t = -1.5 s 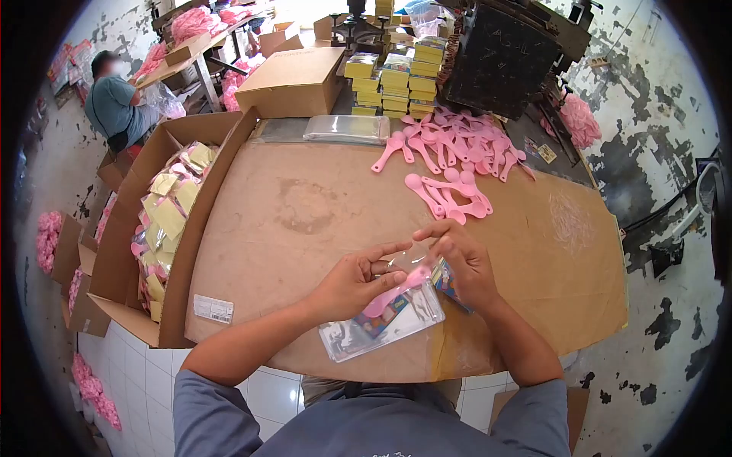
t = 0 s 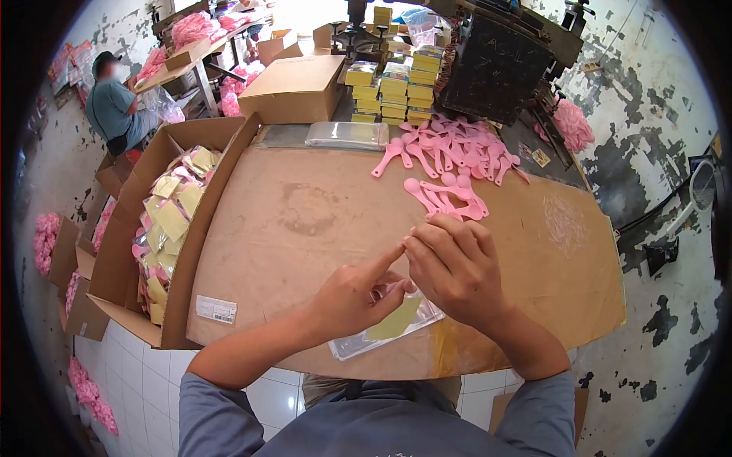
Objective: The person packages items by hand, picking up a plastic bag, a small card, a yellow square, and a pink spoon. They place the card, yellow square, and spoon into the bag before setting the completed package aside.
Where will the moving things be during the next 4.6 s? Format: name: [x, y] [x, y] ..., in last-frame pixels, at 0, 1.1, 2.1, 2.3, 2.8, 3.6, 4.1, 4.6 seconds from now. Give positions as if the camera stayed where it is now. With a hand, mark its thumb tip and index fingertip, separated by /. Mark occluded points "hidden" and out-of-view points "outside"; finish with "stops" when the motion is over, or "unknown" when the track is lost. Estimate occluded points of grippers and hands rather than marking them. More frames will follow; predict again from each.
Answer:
clear plastic bag: [391, 311] [407, 293] [417, 289] [415, 291] [415, 274] hidden hidden hidden
blue printed card with yellow back: [392, 320] [407, 298] [416, 294] [415, 295] [414, 278] hidden hidden hidden
pink plastic spoon: hidden hidden [404, 267] [406, 266] [402, 247] hidden hidden hidden
clear plastic bag: [377, 332] [377, 332] [377, 332] [377, 332] [377, 332] [389, 319] [387, 310] [388, 297]
blue printed card with yellow back: [467, 287] [467, 287] [467, 287] [467, 287] [467, 287] [462, 277] [433, 314] [458, 259]
left hand: [401, 291]/[404, 241] [401, 262]/[408, 238] [394, 259]/[405, 256] [399, 264]/[407, 258] [404, 257]/[409, 239] [401, 299]/[396, 282] [394, 281]/[391, 278] [402, 271]/[403, 244]
right hand: [418, 262]/[417, 241] [456, 262]/[454, 233] [439, 268]/[433, 263] [437, 267]/[431, 261] [431, 279]/[427, 264] [469, 280]/[469, 265] [437, 310]/[430, 301] [465, 257]/[464, 240]

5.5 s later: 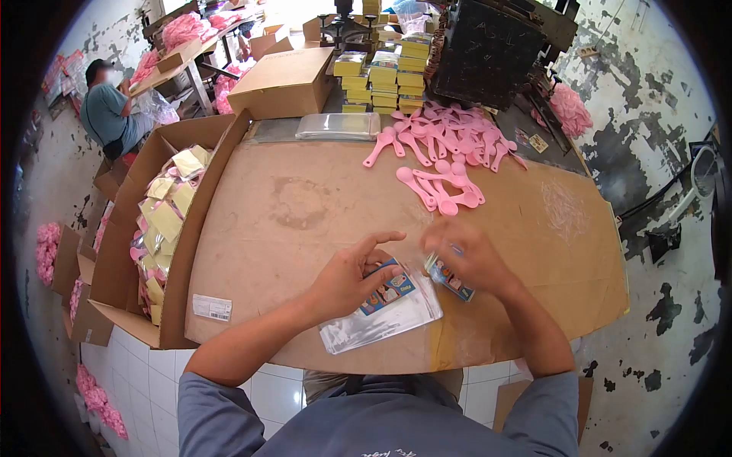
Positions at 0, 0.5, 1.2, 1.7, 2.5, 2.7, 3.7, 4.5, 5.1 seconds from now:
clear plastic bag: [383, 291] [379, 287] [386, 292] [346, 346] [412, 284] [418, 281] [378, 313] [371, 282] [382, 288]
blue printed card with yellow back: [385, 288] [381, 282] [384, 295] [338, 361] [420, 279] [426, 281] [385, 312] [378, 281] [384, 290]
pink plastic spoon: [444, 200] [446, 206] [415, 248] [355, 353] hidden hidden hidden [394, 257] [405, 252]
left hand: [397, 271]/[400, 237] [392, 263]/[395, 234] [397, 266]/[406, 256] [396, 268]/[400, 263] [392, 261]/[398, 243] [405, 282]/[412, 248] [397, 277]/[404, 237] [381, 245]/[385, 245] [383, 246]/[381, 250]
right hand: [432, 243]/[428, 238] [452, 208]/[445, 188] [418, 249]/[430, 210] [415, 293]/[392, 283] [460, 272]/[452, 261] [444, 257]/[436, 244] [422, 247]/[417, 232] [582, 215]/[588, 198] [404, 267]/[401, 257]

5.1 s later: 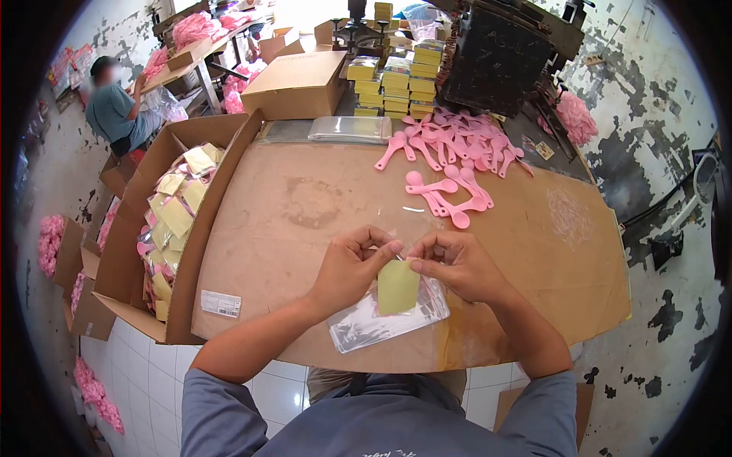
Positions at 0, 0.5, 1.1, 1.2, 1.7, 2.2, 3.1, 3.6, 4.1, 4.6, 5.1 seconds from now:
clear plastic bag: [397, 284] [414, 276] [415, 277] [413, 277] [413, 267] [300, 140] hidden hidden hidden hidden hidden
blue printed card with yellow back: [397, 288] [414, 276] [415, 278] [413, 278] [413, 268] [296, 139] hidden hidden hidden hidden hidden
pink plastic spoon: [417, 252] [424, 249] [423, 245] [423, 244] [423, 241] [330, 151] hidden hidden hidden hidden hidden
clear plastic bag: [384, 322] [384, 322] [384, 322] [384, 322] [384, 322] [384, 322] [391, 312] [390, 312] [387, 262] [389, 296] [398, 290]
blue printed card with yellow back: [471, 275] [471, 275] [471, 275] [471, 275] [471, 275] [471, 275] [471, 275] [474, 266] [462, 249] [455, 253] [412, 276]
left hand: [396, 246]/[393, 249] [398, 252]/[404, 244] [393, 257]/[400, 249] [395, 256]/[400, 248] [394, 249]/[397, 229] [294, 167]/[297, 159] [399, 288]/[399, 268] [398, 282]/[396, 275] [396, 251]/[390, 213] [409, 275]/[400, 223] [409, 274]/[407, 229]
right hand: [416, 267]/[413, 257] [435, 250]/[429, 245] [439, 257]/[433, 250] [436, 259]/[430, 251] [429, 271]/[423, 247] [499, 226]/[492, 222] [497, 266]/[498, 252] [480, 259]/[481, 254] [458, 248]/[454, 240] [452, 253]/[450, 240] [434, 270]/[429, 260]

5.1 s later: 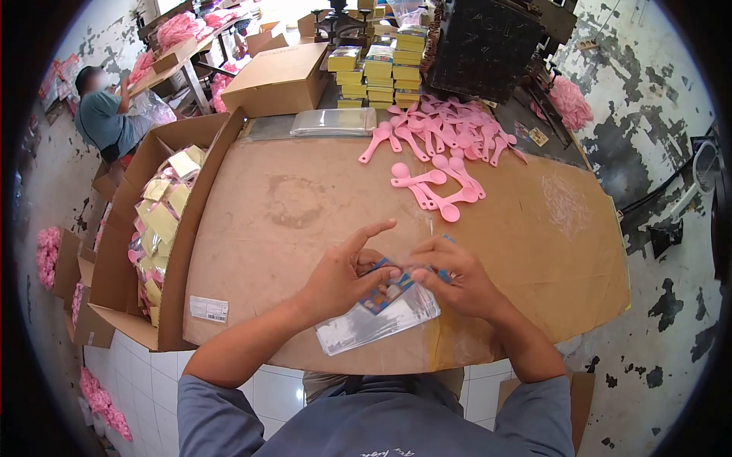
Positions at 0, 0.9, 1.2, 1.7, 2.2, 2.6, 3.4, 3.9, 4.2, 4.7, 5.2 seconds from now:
clear plastic bag: [381, 292] [374, 285] [376, 284] [376, 282] [359, 295] [391, 290] [351, 311] [356, 308] [362, 312] [368, 293] [383, 284]
blue printed card with yellow back: [384, 287] [372, 284] [374, 282] [372, 282] [354, 300] [361, 322] [315, 338] [325, 336] [344, 332] [354, 305] [376, 296]
pink plastic spoon: [441, 203] [416, 216] [419, 221] [399, 254] [367, 291] [411, 261] [358, 324] [363, 321] [367, 317] [371, 312] [384, 308]
left hand: [393, 274]/[390, 226] [390, 262]/[396, 243] [391, 263]/[399, 246] [389, 261]/[397, 250] [387, 257]/[396, 255] [388, 276]/[401, 247] [379, 258]/[386, 239] [384, 267]/[387, 231] [384, 273]/[388, 239] [377, 253]/[382, 224] [377, 246]/[384, 234]
right hand: [420, 270]/[414, 259] [422, 229]/[417, 192] [415, 236]/[424, 181] [414, 235]/[416, 210] [407, 251]/[407, 238] [423, 258]/[430, 246] [388, 253]/[393, 239] [403, 244]/[408, 227] [398, 247]/[397, 230] [578, 204]/[576, 188] [422, 270]/[414, 238]

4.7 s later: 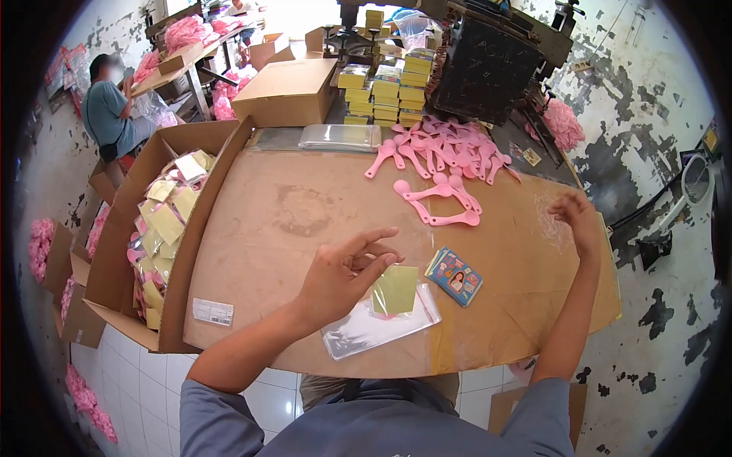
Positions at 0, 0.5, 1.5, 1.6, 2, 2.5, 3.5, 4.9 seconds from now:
clear plastic bag: [393, 288] [399, 283] [411, 280] [410, 280] [405, 272] [290, 154] hidden hidden
blue printed card with yellow back: [395, 290] [399, 287] [411, 279] [410, 279] [405, 270] [282, 152] hidden hidden
pink plastic spoon: [382, 314] [394, 310] [404, 308] [403, 310] [400, 304] [318, 164] hidden hidden
clear plastic bag: [381, 327] [381, 327] [381, 327] [381, 327] [381, 327] [381, 327] [381, 309] [381, 294]
blue printed card with yellow back: [455, 278] [455, 278] [455, 278] [455, 278] [455, 278] [455, 278] [441, 288] [413, 267]
left hand: [389, 259]/[393, 233] [388, 253]/[394, 243] [388, 258]/[398, 251] [389, 258]/[398, 251] [386, 252]/[393, 240] [288, 182]/[305, 174] [388, 285]/[389, 277] [395, 271]/[393, 231]
right hand: [568, 219]/[567, 204] [429, 275]/[422, 247] [435, 261]/[425, 252] [431, 260]/[423, 252] [421, 276]/[414, 244] [457, 247]/[452, 222] [450, 286]/[443, 279] [432, 264]/[430, 252]

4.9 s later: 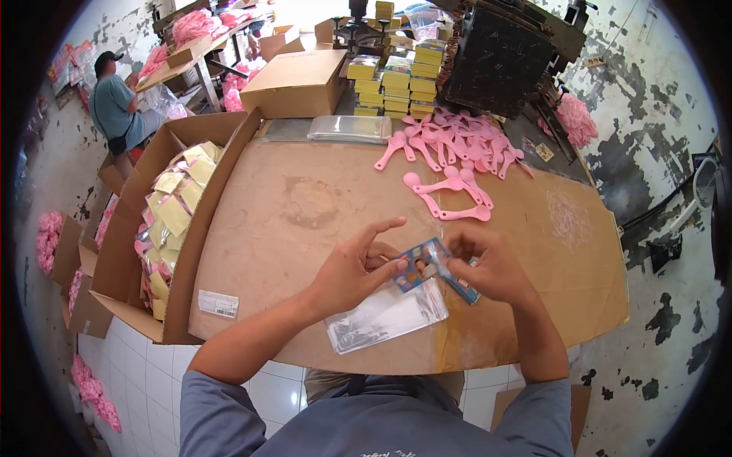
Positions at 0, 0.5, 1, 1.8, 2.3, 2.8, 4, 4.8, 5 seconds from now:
clear plastic bag: [387, 290] [390, 286] [392, 279] [384, 289] [418, 269] [396, 293] [396, 273] [412, 268] [413, 274]
blue printed card with yellow back: [420, 264] [394, 281] [398, 273] [385, 288] [389, 291] [395, 295] [397, 275] [415, 266] [418, 270]
pink plastic spoon: [468, 214] [468, 214] [444, 232] [383, 292] [424, 269] [380, 313] hidden hidden [408, 302]
left hand: [403, 266]/[402, 225] [400, 269]/[404, 233] [404, 264]/[407, 232] [400, 256]/[410, 245] [400, 273]/[412, 228] [398, 261]/[408, 234] [391, 240]/[401, 226] [393, 248]/[401, 240] [394, 249]/[402, 239]
right hand: [441, 260]/[439, 248] [442, 243]/[437, 236] [445, 226]/[448, 190] [430, 242]/[425, 211] [440, 245]/[435, 236] [443, 229]/[436, 206] [566, 210]/[568, 187] [428, 251]/[424, 241] [429, 253]/[427, 244]

